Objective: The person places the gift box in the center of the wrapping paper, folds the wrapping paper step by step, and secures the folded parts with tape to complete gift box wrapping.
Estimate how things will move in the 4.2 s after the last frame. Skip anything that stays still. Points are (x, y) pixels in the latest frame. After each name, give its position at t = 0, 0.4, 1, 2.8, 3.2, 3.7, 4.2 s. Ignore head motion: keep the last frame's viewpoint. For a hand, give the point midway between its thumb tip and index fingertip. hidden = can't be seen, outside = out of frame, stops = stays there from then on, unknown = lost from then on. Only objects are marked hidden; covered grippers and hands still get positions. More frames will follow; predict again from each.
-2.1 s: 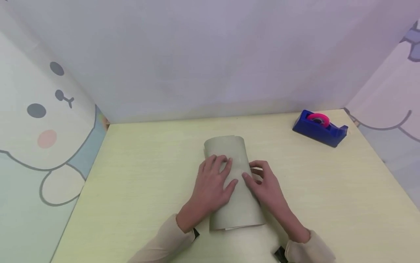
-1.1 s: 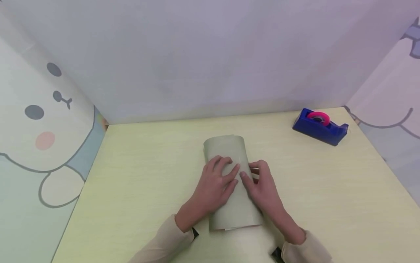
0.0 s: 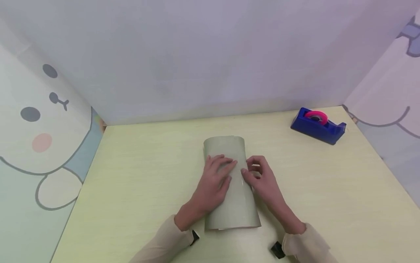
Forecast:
blue tape dispenser with pink roll: (318, 126) (318, 126) (318, 126) (318, 126) (291, 137) stops
right hand: (246, 167) (246, 166) (306, 142) unknown

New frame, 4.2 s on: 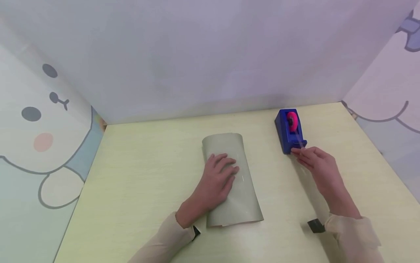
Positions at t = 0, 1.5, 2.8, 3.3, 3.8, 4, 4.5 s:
strip of clear tape: (299, 148) (286, 167) (242, 173) stops
right hand: (305, 154) (296, 163) (247, 178) (246, 178) (250, 179) (253, 179) (262, 175)

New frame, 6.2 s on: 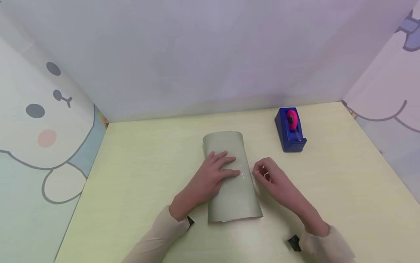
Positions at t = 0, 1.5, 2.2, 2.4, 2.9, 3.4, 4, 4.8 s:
left hand: (234, 176) (233, 185) (231, 186) (231, 186) (229, 185) (228, 186) (230, 185) (243, 185)
right hand: (256, 174) (239, 193) (240, 192) (236, 202) (233, 209) (248, 195) (249, 184) (248, 186)

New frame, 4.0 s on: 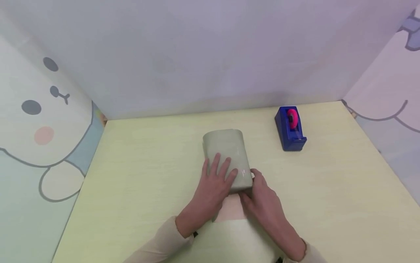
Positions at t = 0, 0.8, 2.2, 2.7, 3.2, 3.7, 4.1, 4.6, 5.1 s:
left hand: (229, 184) (242, 184) (242, 178) stops
right hand: (249, 183) (248, 185) (254, 197) (255, 197) (256, 198) (255, 197) (255, 195) (257, 194) (257, 198)

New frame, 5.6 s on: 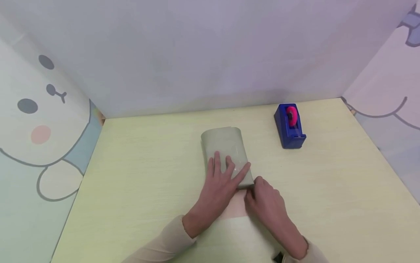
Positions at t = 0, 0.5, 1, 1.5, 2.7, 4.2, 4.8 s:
right hand: (255, 194) (255, 194) (255, 196) (255, 201) (256, 211) (258, 210) (257, 206)

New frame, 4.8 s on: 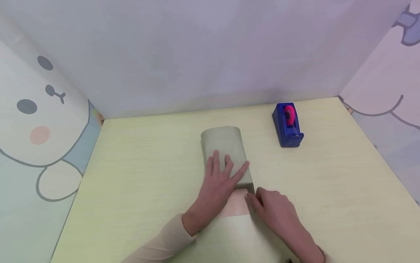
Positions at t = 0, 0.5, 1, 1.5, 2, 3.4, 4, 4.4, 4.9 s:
right hand: (255, 204) (256, 206) (255, 209) (251, 194) (255, 195) (245, 184) (239, 179) (238, 181) (237, 183)

